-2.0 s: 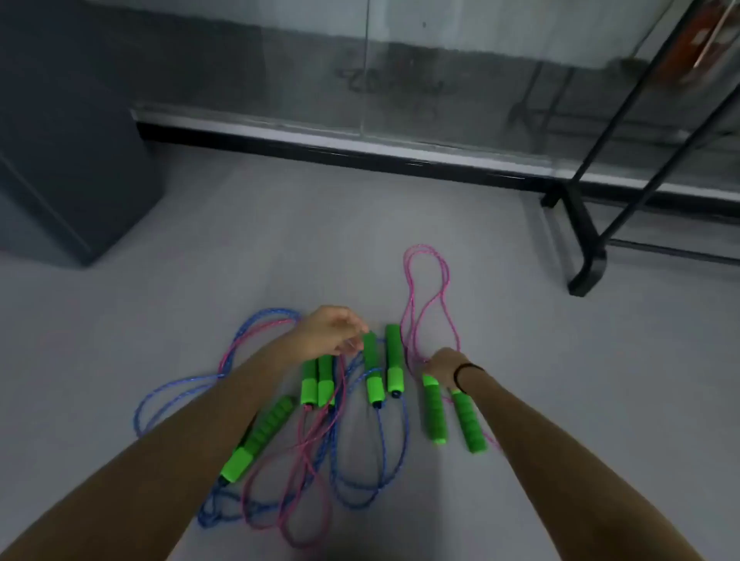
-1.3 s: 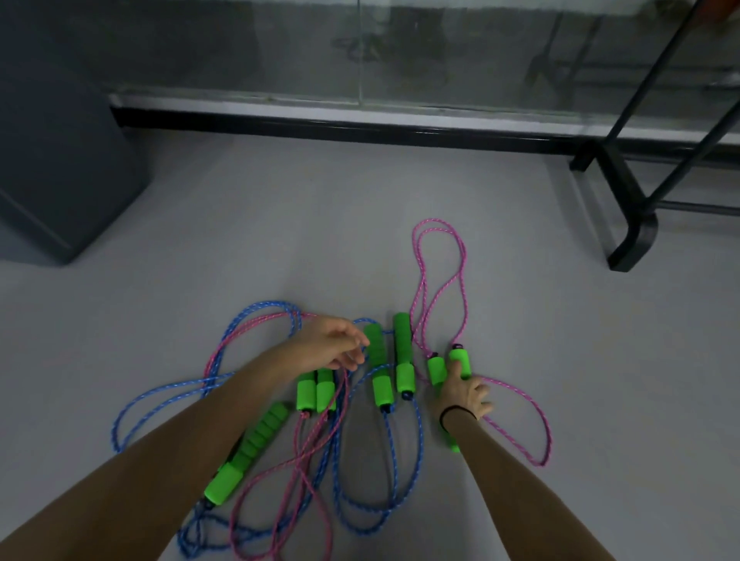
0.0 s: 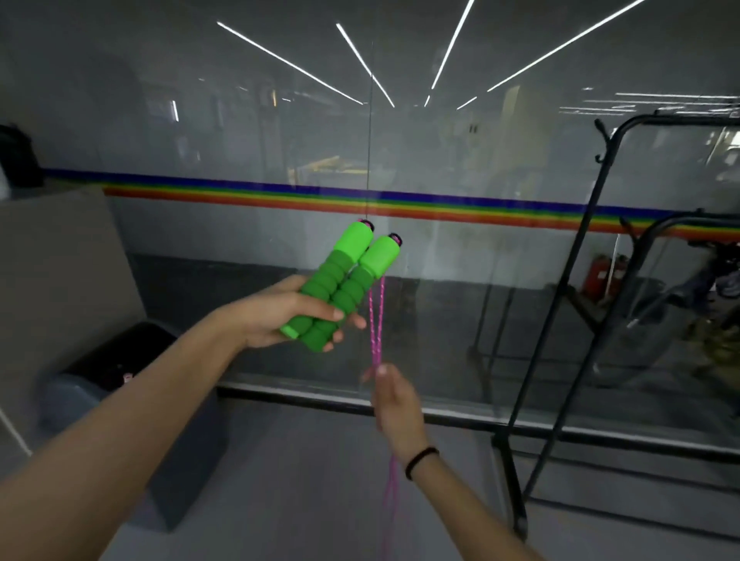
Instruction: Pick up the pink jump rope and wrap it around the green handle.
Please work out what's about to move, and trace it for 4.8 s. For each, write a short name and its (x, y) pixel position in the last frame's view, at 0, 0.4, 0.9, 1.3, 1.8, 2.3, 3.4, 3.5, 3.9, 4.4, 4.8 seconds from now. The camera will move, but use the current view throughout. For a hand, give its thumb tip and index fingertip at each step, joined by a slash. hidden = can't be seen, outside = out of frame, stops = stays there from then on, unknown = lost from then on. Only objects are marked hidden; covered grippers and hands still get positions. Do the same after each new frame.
pink jump rope with green handles: (345, 283) (353, 369) (341, 320) (359, 303) (354, 376) (344, 301) (366, 300) (356, 294) (392, 432) (337, 304) (385, 428)
left hand: (342, 325)/(360, 310) (297, 371)/(305, 370) (309, 344)/(311, 342) (342, 342)/(344, 328) (314, 370)/(318, 374) (335, 340)/(336, 301) (365, 343)/(365, 304) (356, 332)/(355, 297) (361, 415)/(350, 412) (338, 340)/(325, 339) (363, 429)/(344, 420)
right hand: (379, 363)/(363, 385) (354, 328)/(359, 328) (348, 380)/(364, 390) (370, 325)/(378, 332) (354, 342)/(362, 337) (368, 346)/(373, 365) (395, 340)/(390, 365) (389, 368)/(402, 386) (366, 378)/(373, 377) (390, 362)/(402, 393) (372, 376)/(376, 373)

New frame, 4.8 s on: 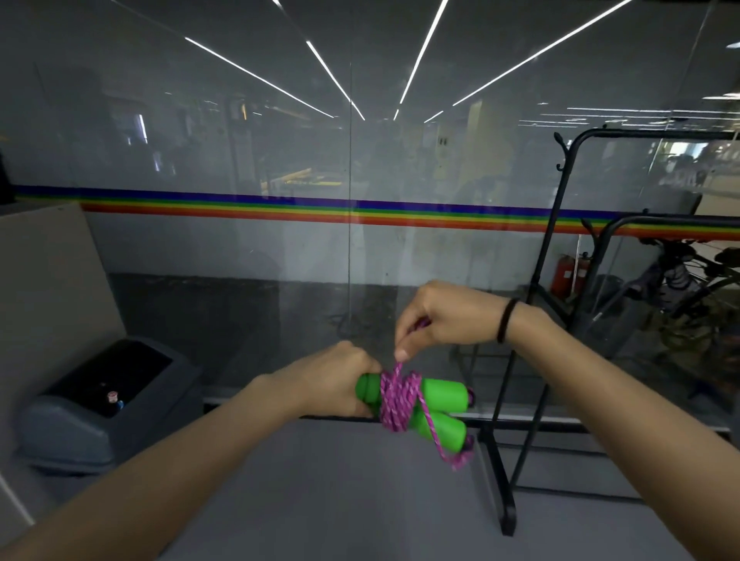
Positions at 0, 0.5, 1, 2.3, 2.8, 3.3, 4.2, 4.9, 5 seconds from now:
pink jump rope with green handles: (402, 400) (373, 297) (376, 300) (371, 304) (369, 315) (365, 327) (368, 327) (368, 390) (370, 386)
left hand: (378, 408)/(362, 401) (388, 328)/(393, 326) (396, 323)/(384, 315) (395, 331)/(377, 313) (391, 348)/(371, 317) (383, 364)/(365, 325) (381, 358)/(370, 337) (373, 427)/(380, 404) (369, 417)/(379, 398)
right hand: (388, 356)/(389, 355) (397, 315)/(390, 324) (407, 306)/(403, 303) (389, 316)/(395, 302) (388, 329)/(389, 323) (381, 347)/(392, 340) (389, 320)/(394, 317) (385, 401)/(405, 396) (389, 386)/(409, 389)

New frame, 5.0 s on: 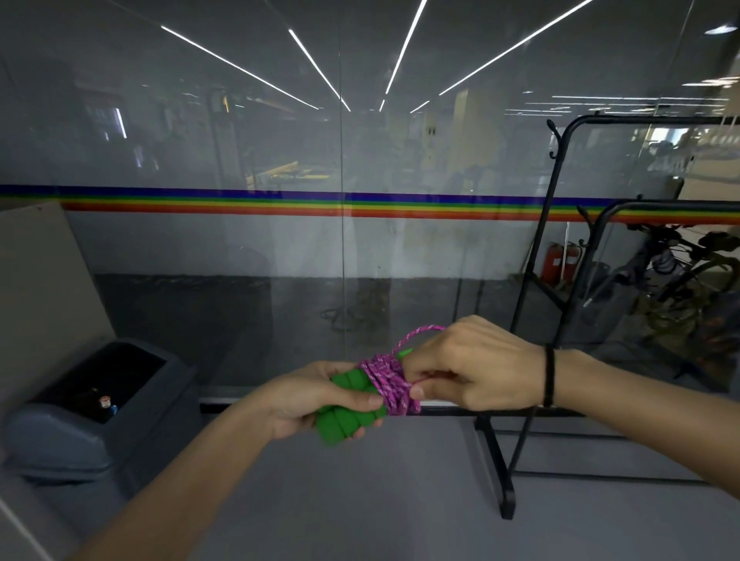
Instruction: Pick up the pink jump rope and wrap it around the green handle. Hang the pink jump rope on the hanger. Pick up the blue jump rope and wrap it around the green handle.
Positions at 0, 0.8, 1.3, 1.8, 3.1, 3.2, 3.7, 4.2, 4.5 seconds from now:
pink jump rope with green handles: (387, 384) (383, 354) (383, 392) (440, 384) (567, 276) stops
left hand: (384, 415)/(392, 395) (368, 371)/(378, 389) (397, 419)/(396, 386) (445, 339)/(443, 323) (573, 255)/(580, 250) (575, 256)/(575, 254) (529, 276)/(536, 277) (376, 413)/(382, 414) (286, 532)/(296, 526)
right hand: (405, 383)/(425, 385) (396, 312)/(399, 318) (394, 323)/(396, 333) (446, 317)/(450, 325) (590, 248)/(586, 243) (588, 249)/(585, 241) (551, 284)/(546, 285) (414, 420)/(410, 426) (339, 543)/(339, 552)

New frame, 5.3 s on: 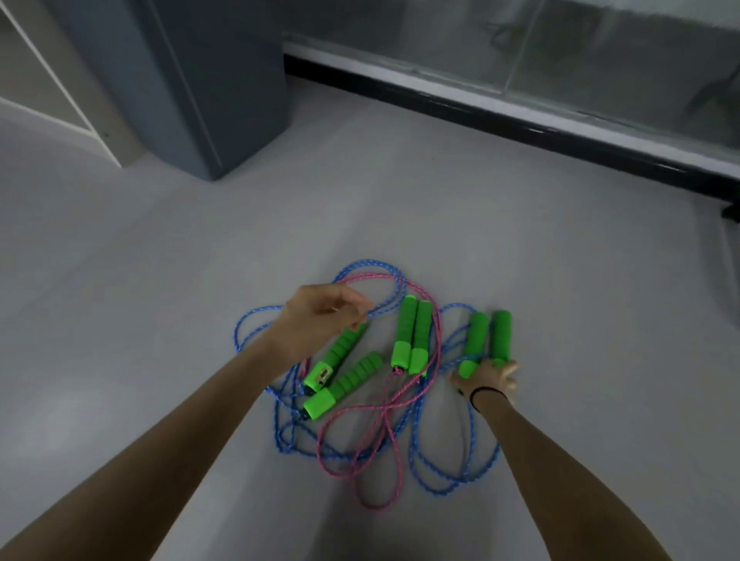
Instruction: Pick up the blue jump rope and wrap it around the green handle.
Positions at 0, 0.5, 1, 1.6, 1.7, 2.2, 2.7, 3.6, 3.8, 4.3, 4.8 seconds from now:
blue jump rope with green handles: (486, 353) (525, 344) hidden hidden hidden hidden hidden hidden hidden hidden hidden
left hand: (359, 309)/(367, 311) (458, 168)/(485, 155) unknown
right hand: (452, 376)/(483, 371) (524, 359)/(549, 366) unknown

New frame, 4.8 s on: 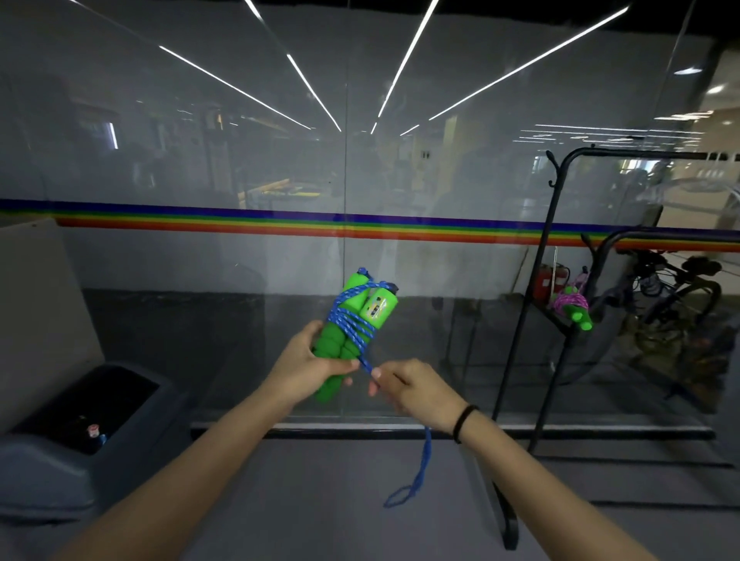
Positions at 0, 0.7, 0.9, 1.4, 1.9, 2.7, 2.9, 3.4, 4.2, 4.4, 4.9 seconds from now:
blue jump rope with green handles: (353, 324) (374, 366) (354, 337) (367, 442) (352, 342) (398, 430) (386, 385) (388, 450) (389, 415) (368, 358) (352, 371)
left hand: (360, 369)/(345, 339) (358, 418)/(368, 389) (356, 378)/(351, 368) (328, 463)/(336, 438) (362, 374)/(336, 363) (377, 473)/(392, 422) (377, 431)/(365, 395) (358, 461)/(369, 422) (389, 481)/(391, 420) (385, 403)/(379, 397) (389, 395)/(374, 370)
right hand: (369, 367)/(367, 398) (385, 371)/(391, 379) (372, 378)/(374, 409) (368, 405)/(377, 398) (362, 392)/(373, 416) (409, 407)/(416, 407) (396, 406)/(404, 432) (381, 420)/(388, 428) (404, 372)/(396, 379) (386, 362)/(392, 383) (391, 352)/(397, 353)

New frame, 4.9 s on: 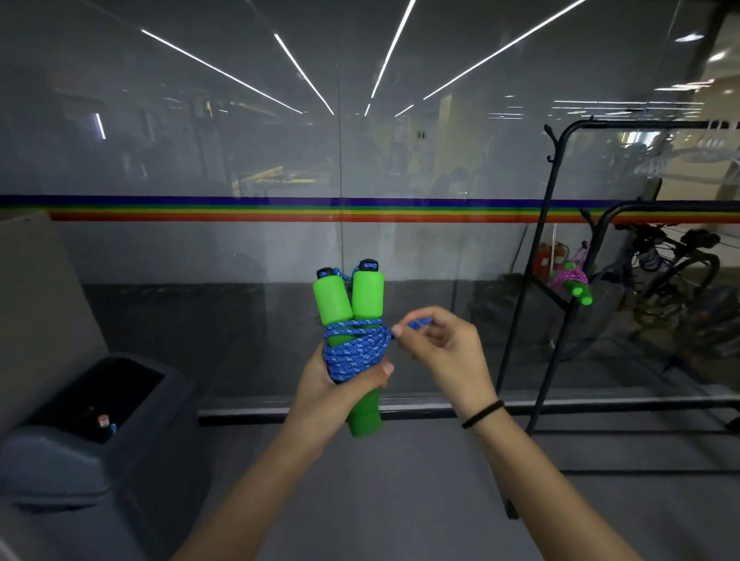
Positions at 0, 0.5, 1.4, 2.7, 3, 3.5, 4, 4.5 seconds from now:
blue jump rope with green handles: (356, 348) (357, 348) (356, 399) (363, 430) (361, 440) (356, 444) (360, 434) (342, 400)
left hand: (393, 370)/(377, 347) (387, 371)/(372, 333) (373, 424)/(361, 398) (379, 444)/(385, 436) (381, 468)/(382, 441) (382, 466)/(381, 449) (389, 466)/(380, 446) (358, 416)/(372, 408)
right hand: (393, 328)/(400, 329) (382, 341)/(392, 322) (369, 386)/(364, 376) (386, 421)/(368, 408) (384, 443)/(390, 421) (387, 438)/(376, 436) (377, 447)/(390, 423) (412, 378)/(414, 374)

